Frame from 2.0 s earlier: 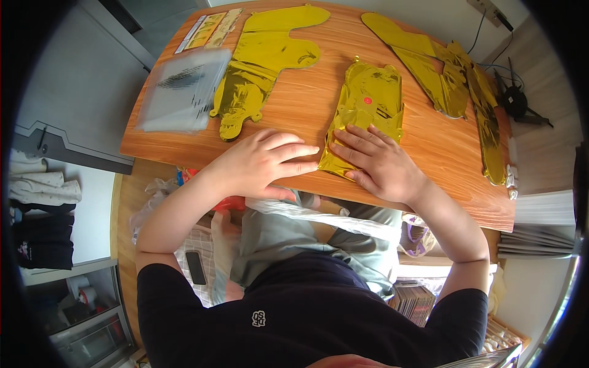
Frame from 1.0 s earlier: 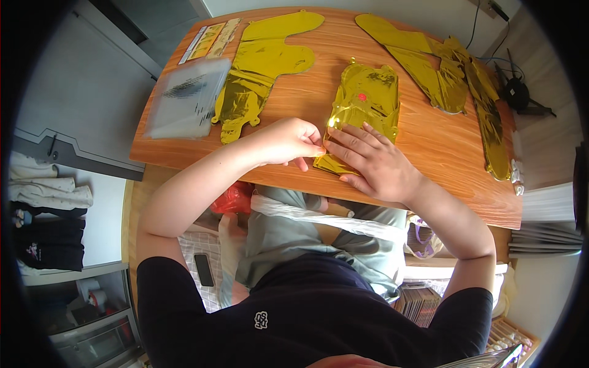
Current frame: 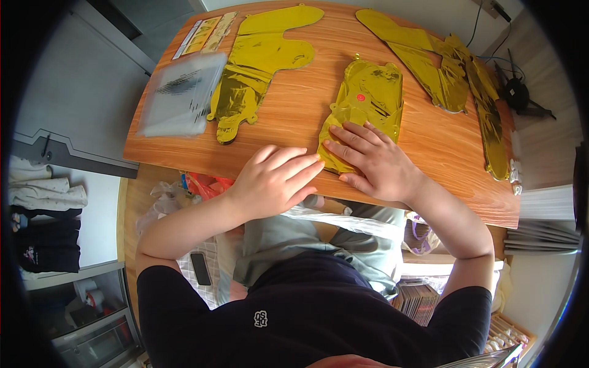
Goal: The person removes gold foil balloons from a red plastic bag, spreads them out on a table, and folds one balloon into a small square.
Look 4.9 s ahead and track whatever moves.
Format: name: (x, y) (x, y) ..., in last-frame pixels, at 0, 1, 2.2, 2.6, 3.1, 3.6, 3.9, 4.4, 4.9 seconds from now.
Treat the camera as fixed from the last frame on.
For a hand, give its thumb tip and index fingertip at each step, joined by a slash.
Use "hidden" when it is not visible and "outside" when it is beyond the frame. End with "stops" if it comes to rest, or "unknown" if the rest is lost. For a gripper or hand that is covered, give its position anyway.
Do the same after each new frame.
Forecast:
left hand: (309, 189)/(319, 166) (338, 203)/(338, 170) (363, 216)/(374, 176) (362, 220)/(376, 176) (369, 231)/(364, 178) (361, 235)/(368, 189) (349, 235)/(368, 188) (344, 237)/(368, 190) (343, 238)/(364, 193)
right hand: (343, 177)/(328, 141) (349, 169)/(333, 133) (405, 150)/(398, 134) (338, 143)/(321, 135) (338, 153)/(328, 144) (337, 157)/(329, 149) (340, 163)/(327, 156) (349, 169)/(334, 158) (346, 166)/(335, 156)

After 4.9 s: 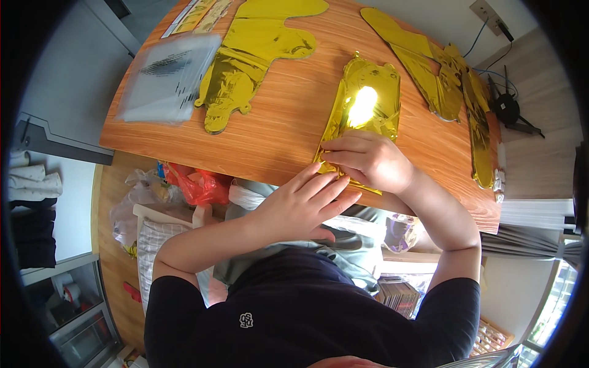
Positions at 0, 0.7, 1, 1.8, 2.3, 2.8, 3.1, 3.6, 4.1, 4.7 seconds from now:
folded gold foil balloon: (361, 120) (361, 117) (361, 117) (362, 119) (363, 118) (362, 118) (362, 119) (355, 127) (352, 135) (344, 155)
left hand: (331, 237)/(357, 194) (327, 239)/(357, 193) (330, 236)/(356, 191) (315, 197)/(323, 155) (314, 198)/(323, 154) (315, 199)/(324, 154) (314, 202)/(323, 154) (305, 204)/(318, 168) (301, 203)/(317, 177) (299, 199)/(320, 194)
right hand: (340, 165)/(330, 155) (345, 151)/(336, 136) (349, 145)/(338, 132) (347, 142)/(340, 130) (343, 139)/(342, 120) (339, 140)/(346, 105) (339, 138)/(352, 97) (367, 109)/(361, 88) (376, 213)/(379, 175) (372, 207)/(370, 185)

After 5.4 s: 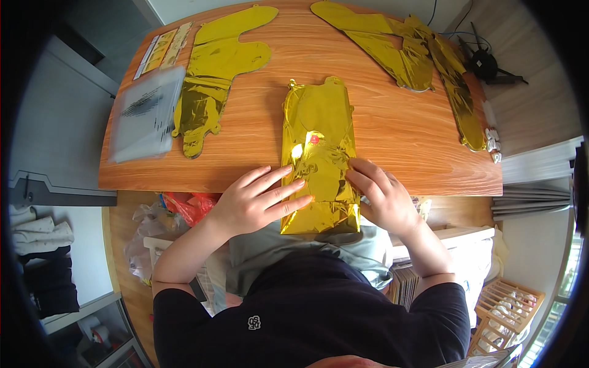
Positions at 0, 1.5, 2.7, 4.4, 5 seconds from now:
folded gold foil balloon: (319, 155) (318, 160) (317, 126) stops
left hand: (287, 203)/(307, 196) (284, 191)/(301, 181) (293, 153)/(271, 110) (295, 189)/(302, 157) (292, 147)/(300, 123)
right hand: (361, 199)/(349, 172) (355, 191)/(346, 174) (351, 138)/(367, 107) (320, 148)/(319, 107) unknown

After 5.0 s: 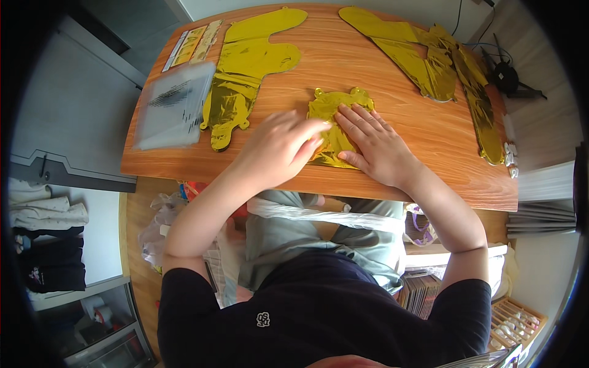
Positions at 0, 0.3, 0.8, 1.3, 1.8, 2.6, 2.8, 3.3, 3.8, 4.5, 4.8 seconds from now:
folded gold foil balloon: (341, 128) (340, 128) (345, 130) (347, 131) (346, 130) (343, 147) (342, 148) (342, 148) (342, 145) (336, 148) (336, 149)
left hand: (318, 148)/(327, 126) (345, 143)/(361, 108) (352, 163)/(360, 114) (353, 168)/(361, 115) (350, 163)/(354, 109) unknown

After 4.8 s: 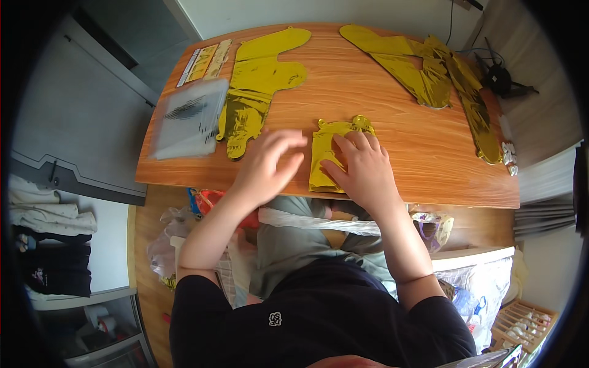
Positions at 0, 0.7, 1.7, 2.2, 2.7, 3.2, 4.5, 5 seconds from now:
folded gold foil balloon: (341, 156) (341, 157) (342, 156) (341, 156) (341, 154) (344, 156) (354, 163) (354, 165)
left hand: (300, 158)/(302, 143) (299, 212)/(306, 196) (299, 154)/(309, 141) (306, 146)/(308, 131) (313, 170)/(309, 135) (311, 188)/(321, 126) (334, 145)/(326, 108) (360, 168)/(377, 133)
right hand: (326, 162)/(339, 137) (322, 168)/(335, 136) (315, 183)/(334, 132) (313, 186)/(330, 132) (311, 189)/(330, 132) (392, 175)/(393, 157) (377, 164)/(392, 129) (379, 143)/(388, 125)

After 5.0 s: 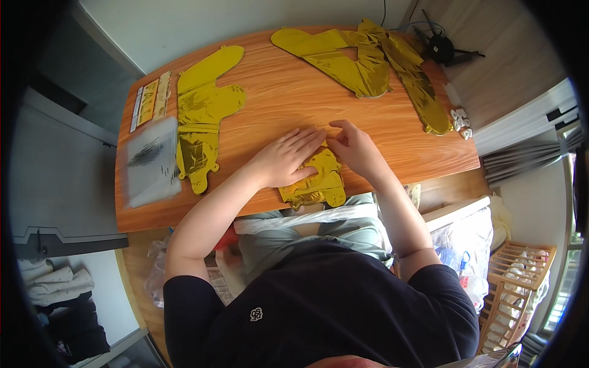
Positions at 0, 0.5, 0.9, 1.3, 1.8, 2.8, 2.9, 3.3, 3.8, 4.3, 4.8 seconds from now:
right hand: (327, 145)/(333, 124) (324, 142)/(329, 119) (327, 143)/(326, 121) (330, 149)/(321, 134) (332, 149)/(327, 141) (337, 153)/(328, 148) (338, 156)/(327, 150) (341, 164)/(329, 155) (339, 169)/(326, 160) stops

